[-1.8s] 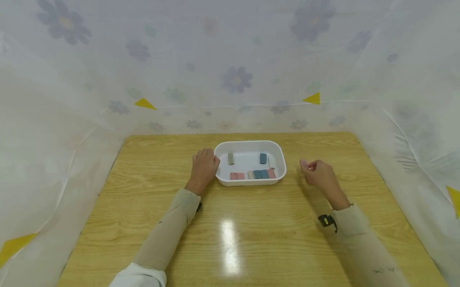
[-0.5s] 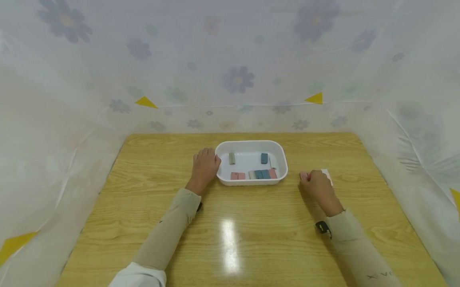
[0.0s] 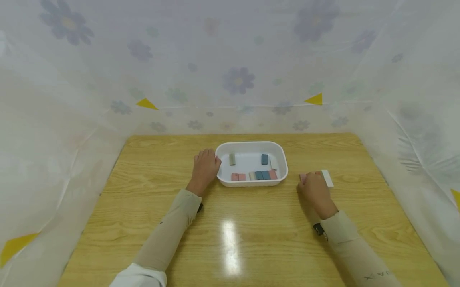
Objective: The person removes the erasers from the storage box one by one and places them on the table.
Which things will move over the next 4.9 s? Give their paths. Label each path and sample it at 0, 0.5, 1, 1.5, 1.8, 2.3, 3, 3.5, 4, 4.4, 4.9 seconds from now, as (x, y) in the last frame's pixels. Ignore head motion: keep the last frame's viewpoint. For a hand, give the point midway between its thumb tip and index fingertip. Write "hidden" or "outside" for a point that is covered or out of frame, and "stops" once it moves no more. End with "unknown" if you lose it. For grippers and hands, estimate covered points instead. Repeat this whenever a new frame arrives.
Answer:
blue eraser: (264, 159) (264, 159) (264, 159) (264, 159) (264, 159) (263, 157) (259, 159) (260, 153) (264, 149) (282, 152) (298, 159)
right hand: (307, 184) (305, 168) (281, 160) (268, 164) (268, 165) (266, 164) (263, 165) (265, 160) (267, 155) (286, 157) (302, 164)

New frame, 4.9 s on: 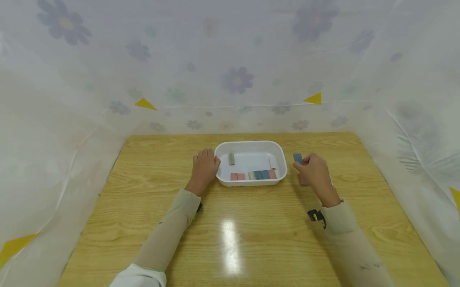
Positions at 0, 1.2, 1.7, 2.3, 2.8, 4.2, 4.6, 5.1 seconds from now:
blue eraser: (298, 159) (297, 177) stops
white eraser: (272, 162) (272, 162) (272, 162) (272, 162) (272, 162) hidden hidden (271, 152)
right hand: (301, 163) (301, 184) (301, 183) (304, 181) (280, 167) (271, 164) (270, 164) (274, 159)

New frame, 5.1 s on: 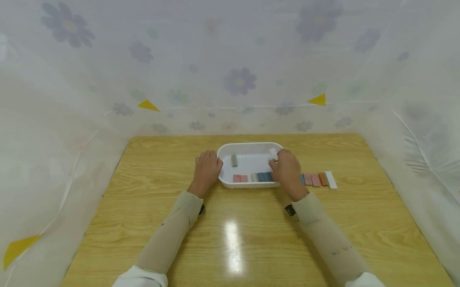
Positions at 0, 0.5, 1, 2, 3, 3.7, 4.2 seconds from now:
white eraser: (274, 154) (285, 152) (301, 159) (294, 177) (293, 177) hidden hidden
right hand: (277, 160) (288, 156) (305, 163) (300, 182) (298, 185) (286, 169) (275, 170)

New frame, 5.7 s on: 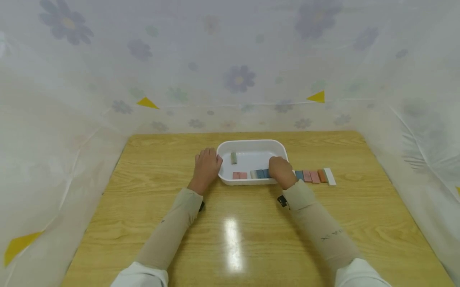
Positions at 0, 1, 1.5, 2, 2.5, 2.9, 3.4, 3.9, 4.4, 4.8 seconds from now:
pink eraser: hidden (267, 160) (276, 168) (309, 175) (331, 186) (331, 188) (332, 188) (332, 190) stops
right hand: (276, 168) (275, 163) (281, 171) (315, 181) (334, 190) (335, 193) (337, 193) (301, 171) (273, 169) (272, 172)

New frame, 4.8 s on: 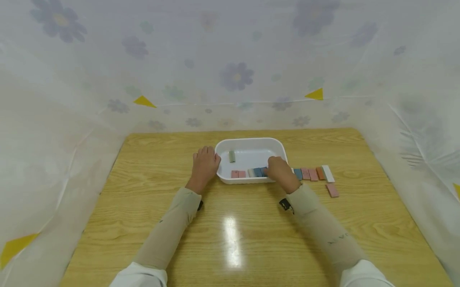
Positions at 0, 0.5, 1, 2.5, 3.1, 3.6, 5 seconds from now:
blue eraser: (264, 171) (263, 171) (263, 169) (263, 163) (272, 162) (305, 168) (321, 184)
right hand: (270, 171) (269, 171) (269, 171) (268, 167) (277, 166) (308, 171) (325, 188)

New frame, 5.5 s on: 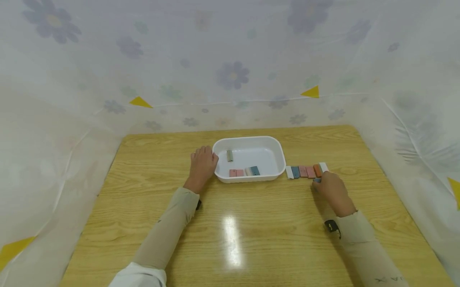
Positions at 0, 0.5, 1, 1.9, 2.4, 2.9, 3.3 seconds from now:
right hand: (321, 185) (303, 170) (274, 166) (260, 175) (260, 173) stops

